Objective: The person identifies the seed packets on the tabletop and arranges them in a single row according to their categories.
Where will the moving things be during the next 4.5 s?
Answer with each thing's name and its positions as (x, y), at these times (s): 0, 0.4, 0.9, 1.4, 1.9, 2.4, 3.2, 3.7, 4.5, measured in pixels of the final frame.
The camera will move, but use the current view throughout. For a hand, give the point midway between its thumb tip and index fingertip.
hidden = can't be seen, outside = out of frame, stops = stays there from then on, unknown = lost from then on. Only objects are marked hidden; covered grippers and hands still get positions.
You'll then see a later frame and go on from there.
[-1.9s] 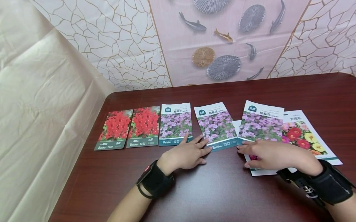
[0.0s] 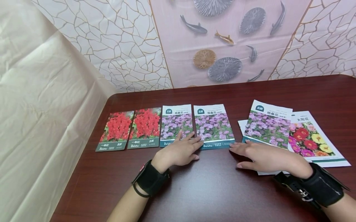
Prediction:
left hand: (205, 149) (209, 158) unknown
right hand: (235, 157) (234, 157) (234, 156) (233, 157) (233, 155) (232, 155) (232, 155) (234, 151) (247, 143)

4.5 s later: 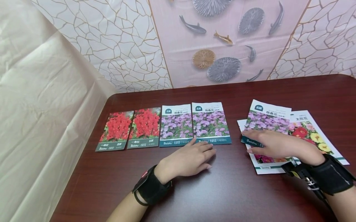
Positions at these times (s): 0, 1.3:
purple flower seed packet: (268, 125) (295, 123)
multicolored flower seed packet: (267, 150) (296, 146)
multicolored flower seed packet: (311, 139) (338, 137)
right hand: (247, 142) (275, 133)

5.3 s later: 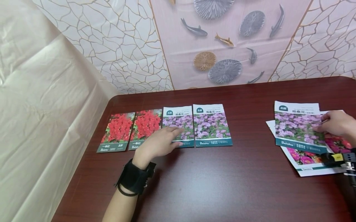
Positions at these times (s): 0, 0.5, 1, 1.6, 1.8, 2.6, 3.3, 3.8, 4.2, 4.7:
purple flower seed packet: hidden hidden (293, 121) (272, 122) (267, 123) (252, 125) (250, 125) (249, 125) (247, 122) (247, 122)
multicolored flower seed packet: (303, 151) (303, 151) (303, 151) (303, 151) (303, 151) (300, 146) stops
left hand: (187, 136) (183, 134) (181, 134) (196, 143) (204, 151) (217, 165) (222, 171) unknown

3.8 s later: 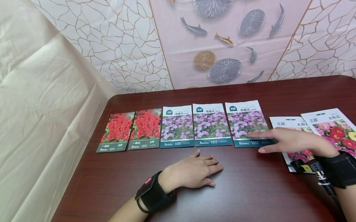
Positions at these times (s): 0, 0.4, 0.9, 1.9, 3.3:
right hand: (255, 142) (252, 140) (261, 130) (283, 134) (280, 133)

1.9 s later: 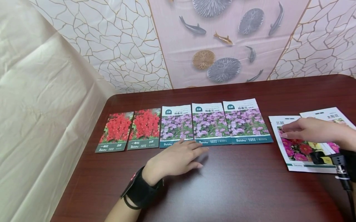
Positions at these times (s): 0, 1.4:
left hand: (209, 157) (244, 173)

